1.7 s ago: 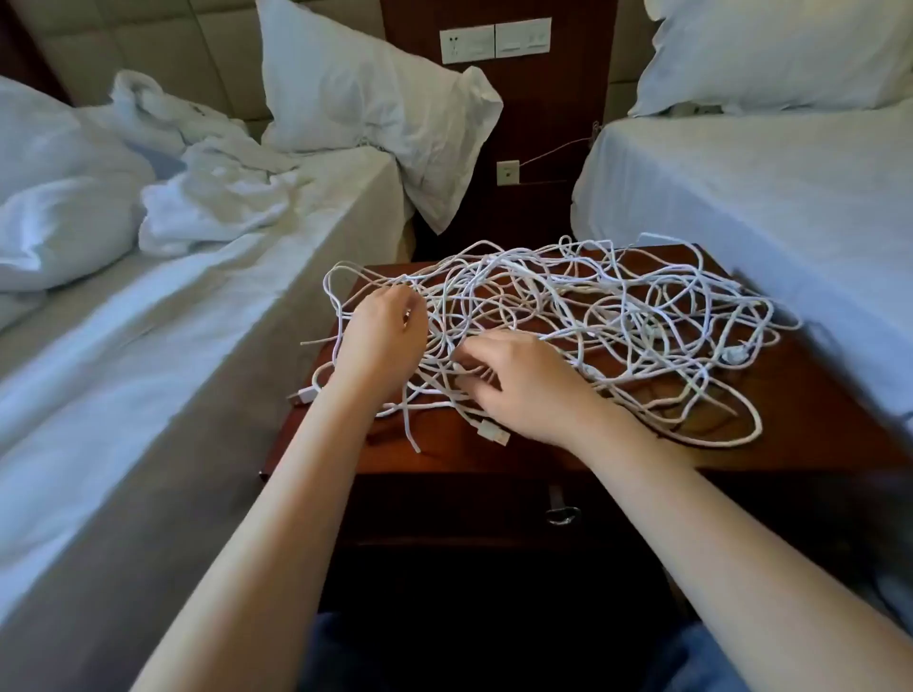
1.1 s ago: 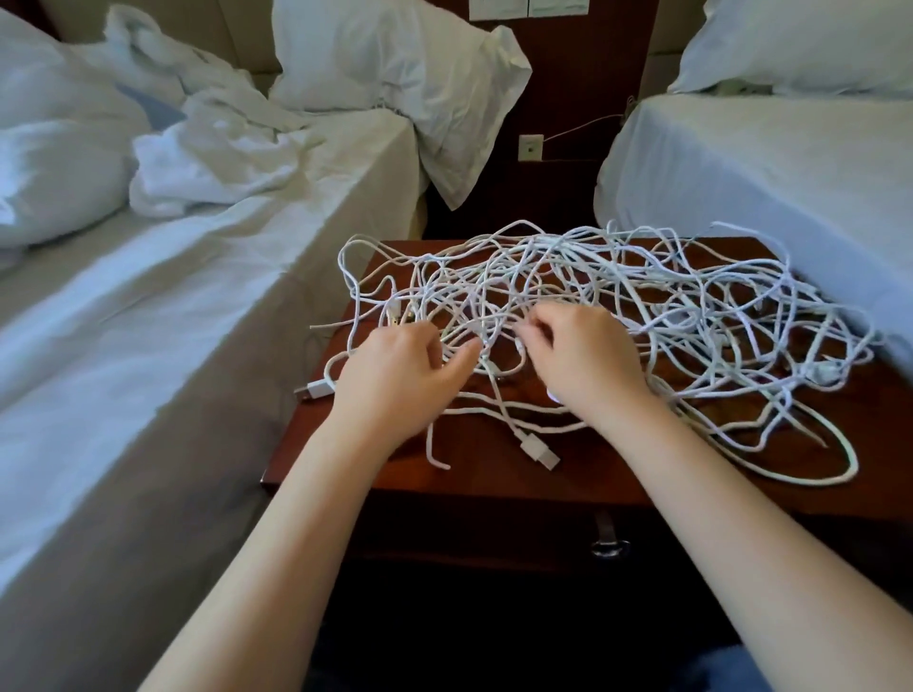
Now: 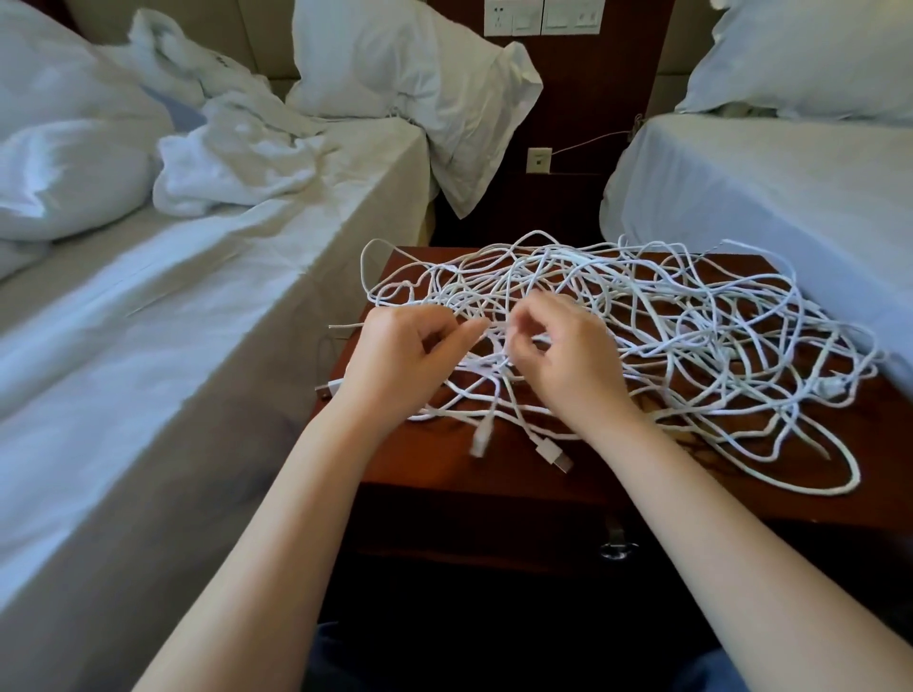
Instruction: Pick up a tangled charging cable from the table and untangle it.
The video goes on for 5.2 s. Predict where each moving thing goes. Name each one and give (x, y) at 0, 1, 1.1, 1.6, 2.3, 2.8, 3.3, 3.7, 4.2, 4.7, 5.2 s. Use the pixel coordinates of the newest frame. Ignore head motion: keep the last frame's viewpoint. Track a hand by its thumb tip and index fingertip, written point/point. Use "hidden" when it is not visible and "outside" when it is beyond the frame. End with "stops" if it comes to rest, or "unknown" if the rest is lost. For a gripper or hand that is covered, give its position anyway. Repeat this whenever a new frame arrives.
white charging cable: (496, 331) (501, 329) (519, 335) (520, 326) (479, 347) (462, 344) (536, 306) (546, 337) (473, 336) (449, 334) (508, 315)
left hand: (484, 319)/(439, 364) (467, 286)/(481, 312) (496, 304)/(506, 339) (503, 313)/(489, 360) (486, 281)/(469, 333) (407, 291)/(430, 328) (506, 314)/(503, 368) (574, 356)/(531, 399) (464, 265)/(469, 310) (403, 268)/(433, 308) (498, 299)/(481, 357)
right hand: (509, 323)/(511, 339) (543, 332)/(546, 357) (556, 324)/(555, 339) (526, 320)/(530, 348) (486, 375)/(488, 387) (504, 357)/(521, 379) (571, 278)/(572, 290) (538, 290)/(545, 307) (478, 352)/(489, 370) (494, 348)/(517, 369) (539, 296)/(541, 305)

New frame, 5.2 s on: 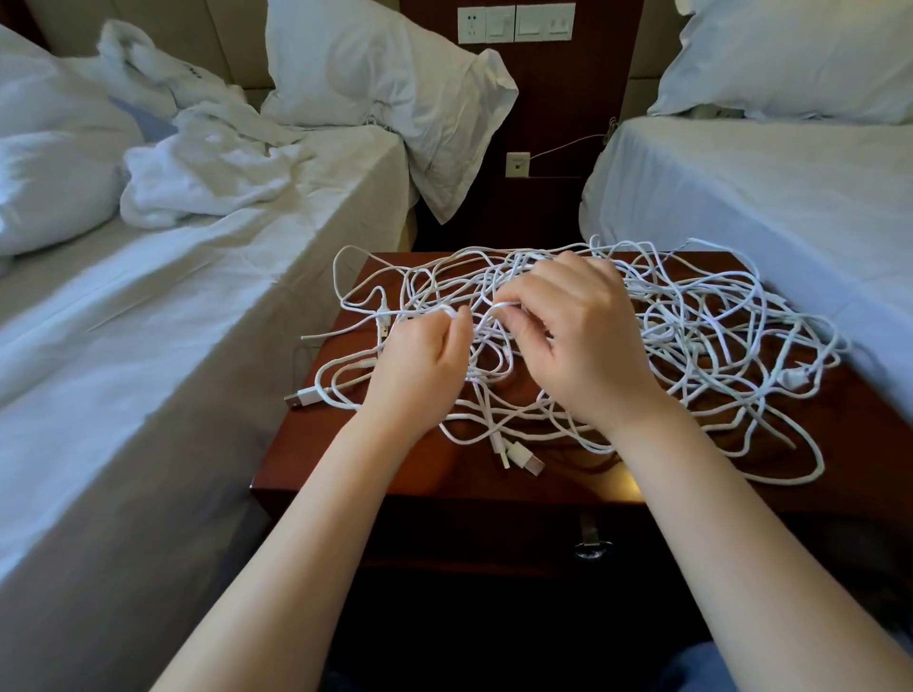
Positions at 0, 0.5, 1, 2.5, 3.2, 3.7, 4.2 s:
white charging cable: (474, 317) (506, 338) (434, 297) (381, 297) (507, 352) (414, 309) (334, 289)
left hand: (464, 301)/(448, 359) (505, 307)/(475, 370) (452, 269)/(461, 302) (376, 294)/(381, 332) (517, 356)/(489, 416) (412, 258)/(441, 303) (353, 274)/(389, 308)
right hand: (504, 297)/(506, 305) (519, 320)/(490, 324) (451, 377)/(464, 380) (517, 282)/(513, 295) (551, 257)/(549, 272) (450, 353)/(446, 357) (438, 363)/(443, 372)

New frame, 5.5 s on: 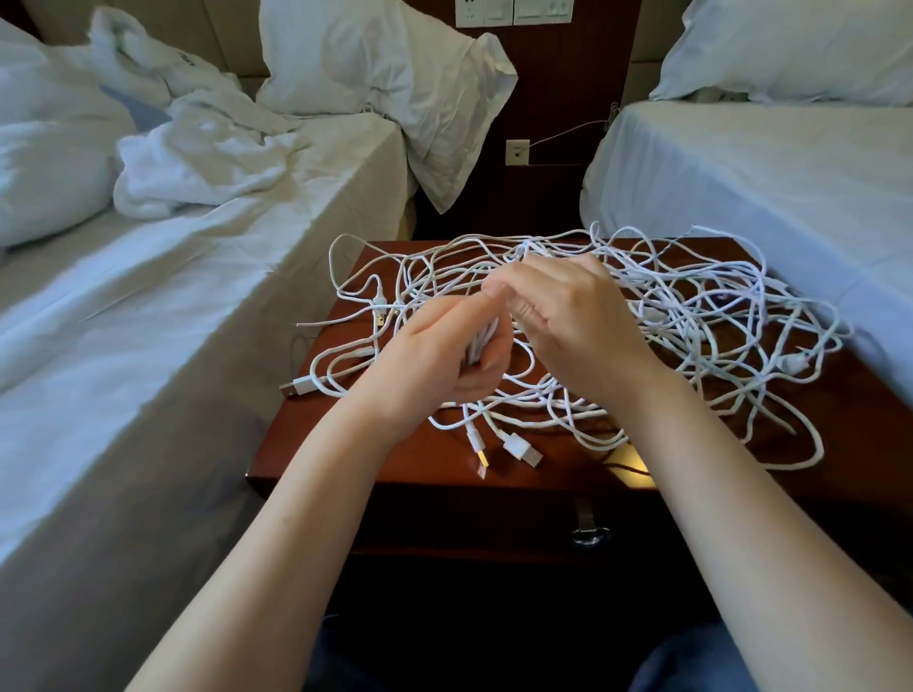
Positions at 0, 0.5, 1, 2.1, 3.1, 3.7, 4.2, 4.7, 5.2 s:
white charging cable: (481, 340) (419, 291) (329, 265) (471, 342) (337, 268) (346, 284) (416, 294) (466, 350) (409, 297)
left hand: (507, 288)/(486, 367) (422, 229)/(445, 283) (349, 255)/(377, 285) (501, 305)/(465, 368) (345, 241)/(367, 271) (374, 271)/(367, 321) (434, 275)/(424, 350) (498, 310)/(456, 385) (412, 244)/(420, 315)
right hand: (500, 276)/(491, 291) (438, 361)/(463, 377) (439, 342)/(462, 354) (502, 273)/(505, 280) (427, 365)/(453, 381) (467, 303)/(504, 323) (495, 259)/(524, 282) (508, 273)/(511, 290) (444, 349)/(443, 375)

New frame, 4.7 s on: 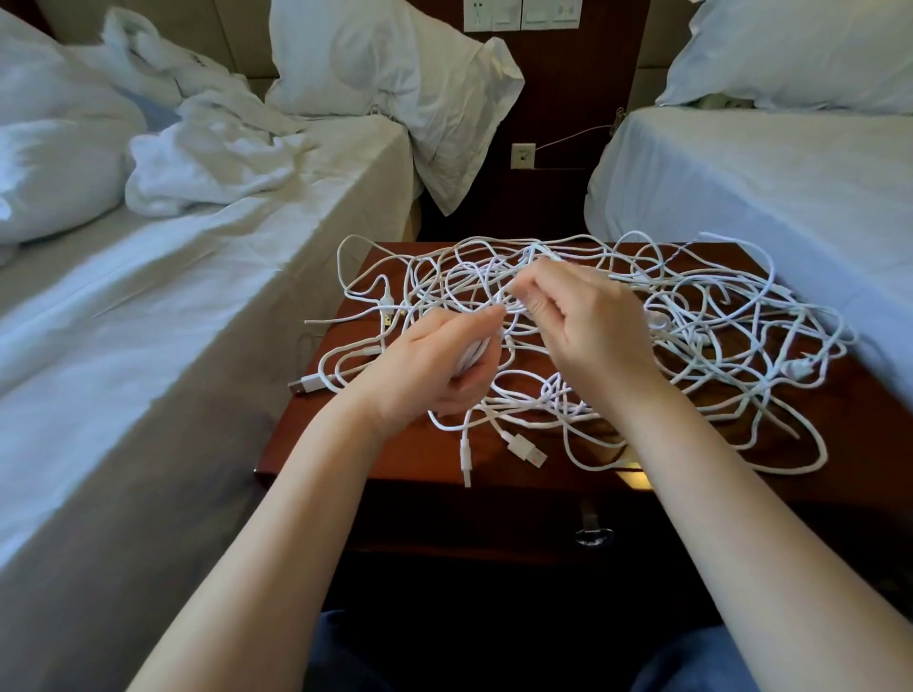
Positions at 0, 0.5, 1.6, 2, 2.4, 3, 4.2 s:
white charging cable: (474, 350) (419, 297) (433, 304) (473, 327) (396, 278) (439, 319) (454, 378)
left hand: (507, 311)/(465, 385) (423, 244)/(430, 314) (445, 291)/(430, 349) (487, 355)/(450, 378) (417, 301)/(392, 322) (447, 340)/(423, 363) (489, 366)/(509, 399)
right hand: (517, 275)/(518, 292) (452, 349)/(450, 375) (483, 295)/(503, 301) (506, 278)/(518, 292) (489, 320)/(504, 351) (489, 298)/(497, 235) (470, 323)/(451, 341)

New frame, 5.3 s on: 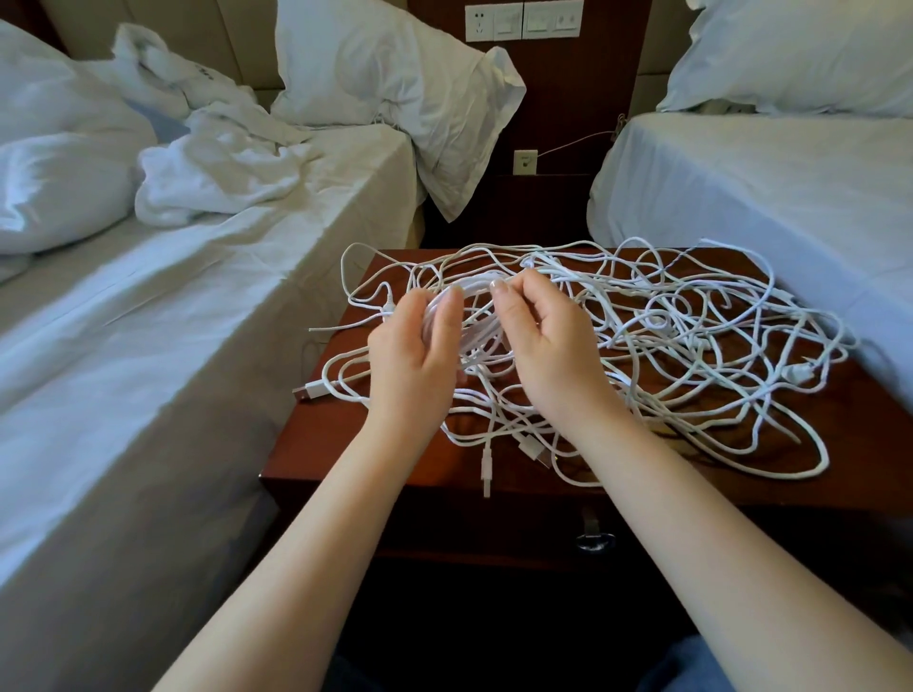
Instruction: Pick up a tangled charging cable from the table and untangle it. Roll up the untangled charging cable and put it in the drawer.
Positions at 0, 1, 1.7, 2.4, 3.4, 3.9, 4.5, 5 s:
white charging cable: (474, 314) (408, 315) (485, 343) (542, 386) (455, 327) (469, 331) (513, 352) (522, 366)
left hand: (451, 285)/(449, 332) (358, 266)/(372, 324) (457, 270)/(464, 333) (544, 337)/(521, 396) (428, 285)/(424, 321) (452, 273)/(453, 314) (503, 294)/(503, 332) (527, 325)/(533, 343)
right hand: (493, 285)/(498, 324) (425, 386)/(440, 399) (473, 341)/(475, 378) (532, 272)/(537, 322) (470, 379)/(490, 412) (457, 389)/(456, 402) (505, 318)/(502, 342) (525, 296)/(527, 330)

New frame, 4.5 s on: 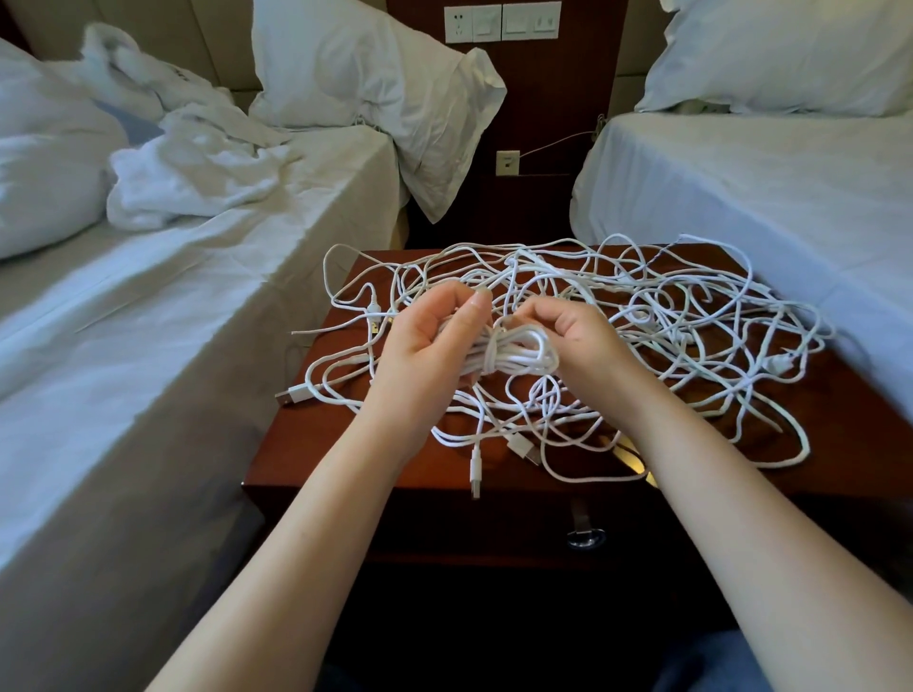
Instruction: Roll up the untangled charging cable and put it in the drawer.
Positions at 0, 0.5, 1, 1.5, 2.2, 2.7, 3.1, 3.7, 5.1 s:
white charging cable: (499, 350) (509, 364) (495, 347) (444, 304) (509, 356) (498, 355) (488, 342) (490, 342) (484, 351)
left hand: (487, 290)/(488, 330) (512, 322)/(519, 340) (489, 311)/(476, 325) (419, 267)/(411, 289) (500, 308)/(486, 328) (497, 318)/(480, 333) (476, 310)/(464, 316) (473, 312)/(484, 327) (470, 319)/(472, 337)
right hand: (490, 316)/(488, 340) (510, 293)/(512, 327) (517, 275)/(514, 313) (456, 368)/(464, 388) (496, 321)/(493, 340) (504, 307)/(501, 326) (501, 306)/(500, 326) (503, 310)/(505, 332) (502, 335)/(510, 339)

